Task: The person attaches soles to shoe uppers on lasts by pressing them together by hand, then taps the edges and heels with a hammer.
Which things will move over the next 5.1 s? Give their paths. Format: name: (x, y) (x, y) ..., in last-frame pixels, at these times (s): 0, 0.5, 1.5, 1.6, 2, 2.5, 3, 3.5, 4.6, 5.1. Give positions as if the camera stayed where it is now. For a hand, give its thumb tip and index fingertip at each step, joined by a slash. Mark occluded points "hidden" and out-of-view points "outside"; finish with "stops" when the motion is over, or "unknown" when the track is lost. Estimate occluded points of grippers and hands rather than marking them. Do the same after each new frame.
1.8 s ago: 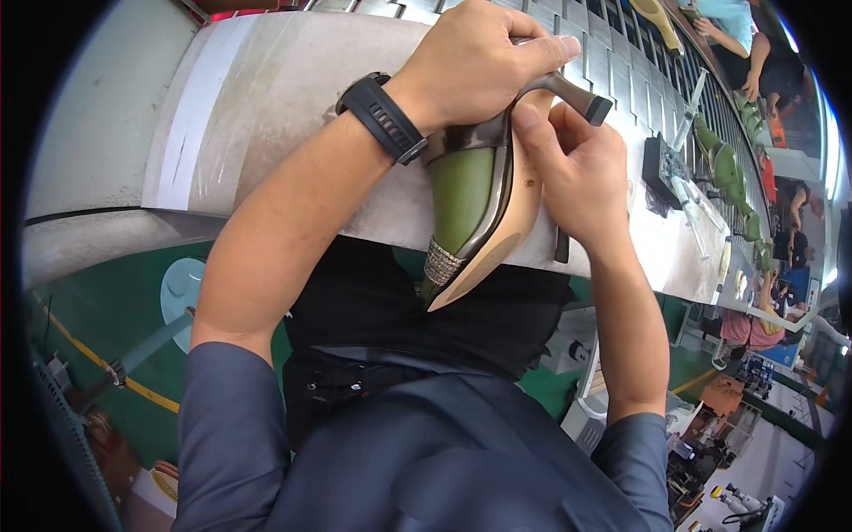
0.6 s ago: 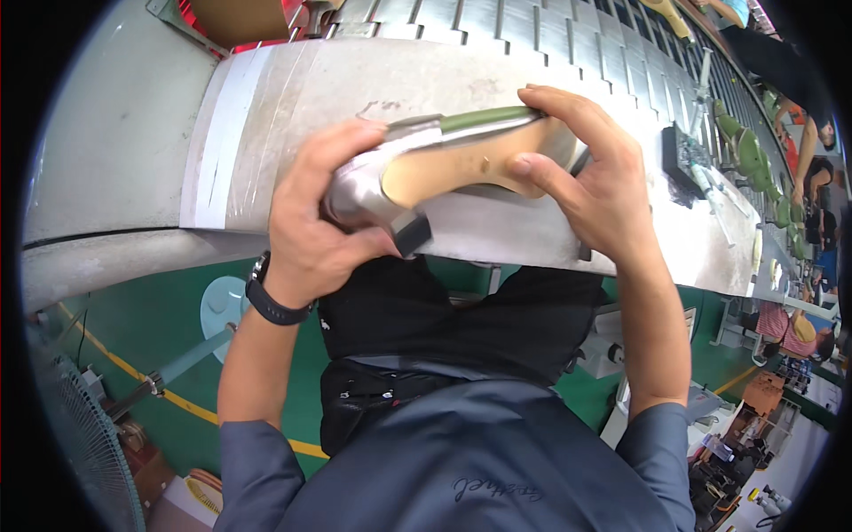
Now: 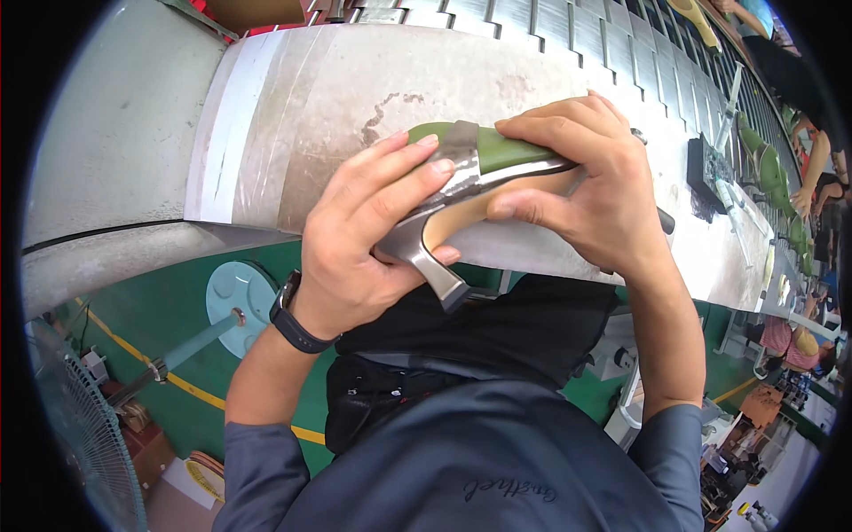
silver heeled sandal on green last: (473, 173) (472, 177) (506, 146) (503, 142) (534, 145) (543, 143) (546, 149) (536, 147) (562, 172) (577, 162)
black cobbler's hammer: (662, 219) (662, 219) (662, 219) (628, 201) (672, 228) (722, 79) (710, 107) (642, 224) (726, 189) (724, 111)
left hand: (458, 252)/(442, 158) (471, 251)/(454, 173) (529, 184)/(509, 80) (528, 177)/(517, 85) (558, 163)/(567, 64) (545, 169)/(581, 64) (545, 182)/(578, 61) (536, 187)/(565, 68) (563, 193)/(572, 84) (562, 193)/(588, 85)
right hand: (498, 207)/(514, 127) (499, 222)/(501, 130) (634, 192)/(644, 154) (630, 205)/(629, 162) (600, 200)/(613, 170) (653, 51)/(626, 49) (640, 148)/(625, 122) (551, 229)/(578, 184) (687, 212)/(675, 176) (670, 133)/(645, 119)

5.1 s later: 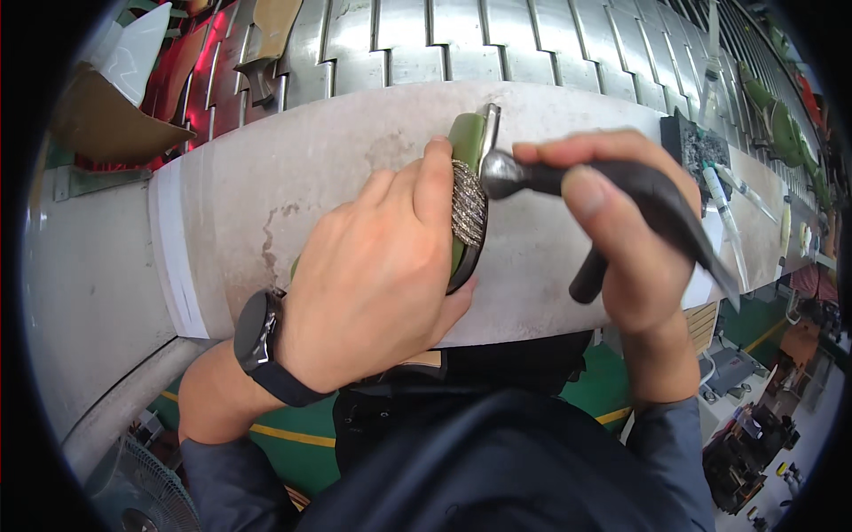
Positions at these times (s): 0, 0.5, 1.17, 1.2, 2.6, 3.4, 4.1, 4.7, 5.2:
silver heeled sandal on green last: (459, 239) (317, 143) (514, 375) (510, 380) (380, 266) (382, 259) (404, 269) (390, 256) (390, 252)
black cobbler's hammer: (639, 189) (601, 162) hidden hidden (534, 419) (548, 399) (505, 230) (499, 148) (615, 468)
left hand: (457, 271)/(452, 127) (429, 259)/outside (543, 392)/(757, 376) (539, 400)/(726, 410) (423, 346)/(400, 348) (427, 347)/(411, 347) (445, 371)/(436, 371) (442, 342)/(429, 345) (471, 343)/(420, 342)
right hand: (576, 183)/(548, 151) (549, 131)/(530, 129) unknown

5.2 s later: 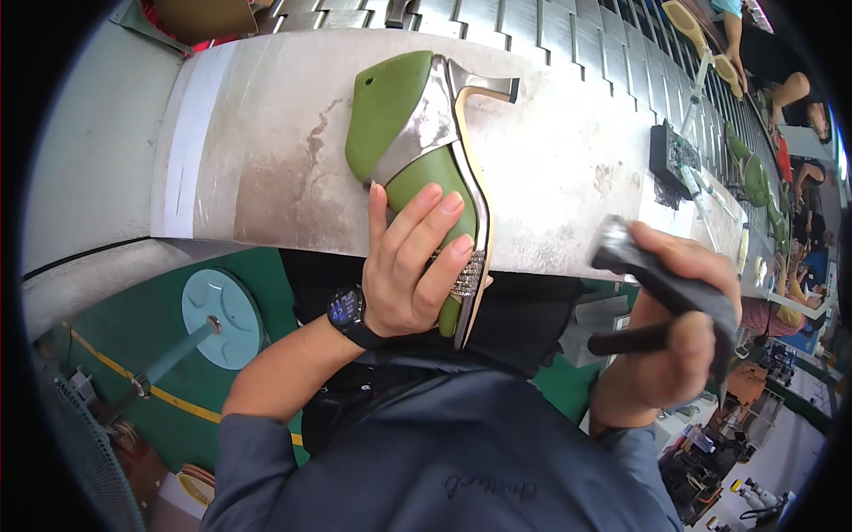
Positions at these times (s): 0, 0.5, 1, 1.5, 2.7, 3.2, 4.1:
silver heeled sandal on green last: (426, 170) (369, 151) (543, 139) (629, 34) (647, 51) stops
black cobbler's hammer: (682, 295) (542, 191) (569, 192) (600, 193) stops
silver sandal upper on green last: outside outside outside outside outside outside (288, 127)
tan sole with heel: (398, 11) (398, 11) (398, 11) (398, 11) (541, 19) (586, 17) (492, 115)
left hand: (486, 272)/(466, 233) (366, 275)/(322, 173) (374, 160)/(374, 104) (418, 107)/(401, 68) outside (281, 102)/(252, 9) (259, 196)/(223, 165)
right hand: (633, 295)/(623, 237) (573, 214)/(569, 159) (664, 188)/(594, 137) (624, 31)/(640, 35) (504, 70)/(511, 52) (537, 40)/(525, 38) (525, 117)/(520, 178)

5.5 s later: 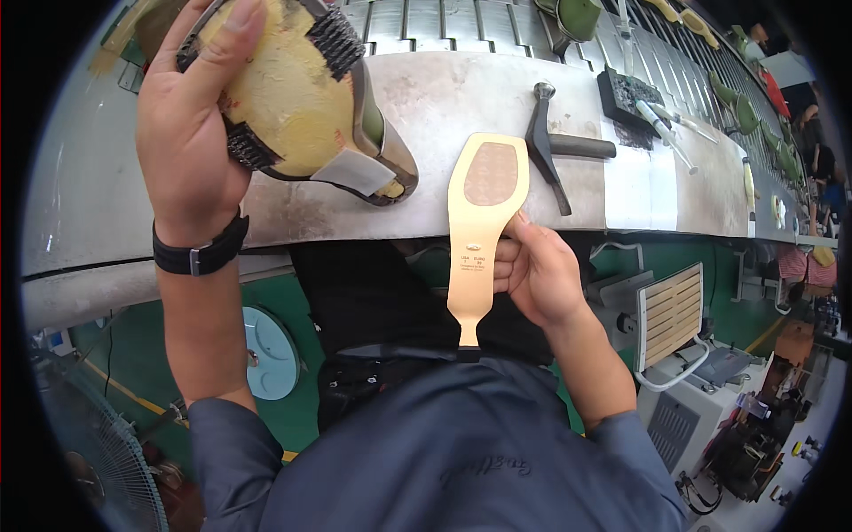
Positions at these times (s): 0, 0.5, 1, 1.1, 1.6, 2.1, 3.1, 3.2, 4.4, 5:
silver sandal upper on green last: (313, 113) (327, 122) (371, 253) (373, 258) (242, 163) (260, 65) (125, 124) (129, 120) (331, 155) (202, 107)
tan sole with heel: (481, 226) (536, 238) (572, 223) (567, 229) (555, 230) (413, 196) (376, 241) (379, 240) (502, 147) (433, 196)
left hand: outside (412, 147)/(418, 22) (439, 406)/(465, 397) (438, 406)/(464, 397) (313, 169)/(311, 9) (206, 37)/outside (303, 148)/(393, 23) (302, 137)/(391, 26) outside (220, 127)/(361, 9)
right hand: (522, 210)/(475, 223) (517, 255)/(479, 231) (600, 232)/(544, 247) (596, 242)/(539, 253) (581, 241)/(524, 229) (403, 223)/(368, 222) (400, 256)/(362, 254) (399, 259)/(362, 256) (546, 107)/(472, 115) (477, 223)/(454, 222)

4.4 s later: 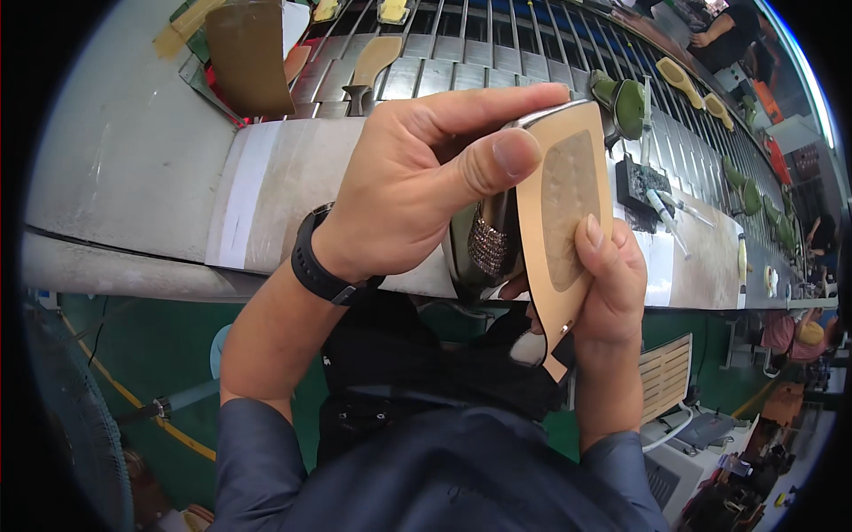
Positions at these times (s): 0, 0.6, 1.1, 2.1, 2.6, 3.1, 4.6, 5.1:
silver sandal upper on green last: (487, 226) (469, 190) (422, 282) (409, 221) (438, 178) (529, 248) (461, 255) (440, 249)
tan sole with heel: (562, 233) (524, 259) (428, 363) (468, 206) (400, 202) (534, 214) (485, 276) (467, 244)
left hand: (527, 141)/(552, 98) (471, 201)/(506, 126) (390, 306)/(363, 269) (452, 40)/(473, 36) (377, 52)/(417, 23) (364, 131)/(446, 152) (459, 145)/(506, 181) (450, 121)/(469, 135)
right hand: (592, 210)/(535, 200) (546, 280)/(518, 277) (420, 369)/(442, 365) (492, 206)/(467, 231) (421, 226)/(442, 256) (646, 192)/(620, 168) (502, 241)/(502, 207) (507, 162)/(508, 156)

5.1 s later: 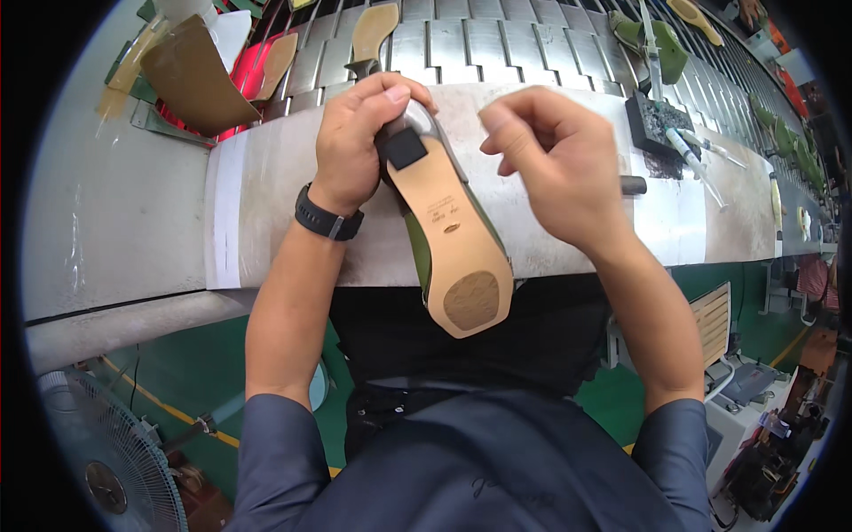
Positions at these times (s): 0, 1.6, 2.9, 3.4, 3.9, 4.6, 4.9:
black cobbler's hammer: (628, 185) (628, 185) (628, 185) (628, 185) (628, 185) (628, 185) (571, 183)
silver sandal upper on green last: (421, 239) (469, 218) (417, 195) (410, 202) (412, 207) (447, 176) (452, 177)
tan sole with heel: (453, 229) (519, 221) (432, 230) (415, 246) (407, 271) (478, 194) (483, 184)
left hand: (399, 86)/(431, 97) (472, 67)/(477, 91) (414, 278)/(377, 196) (422, 277)/(385, 216) (429, 279)/(393, 225) (471, 216)/(432, 129) (470, 203)/(443, 131)
right hand: (477, 121)/(481, 113) (475, 163)/(479, 141) (463, 220)/(453, 146) (435, 225)/(444, 172) (434, 235)/(444, 177) (603, 172)/(597, 140) (596, 189)/(581, 153)

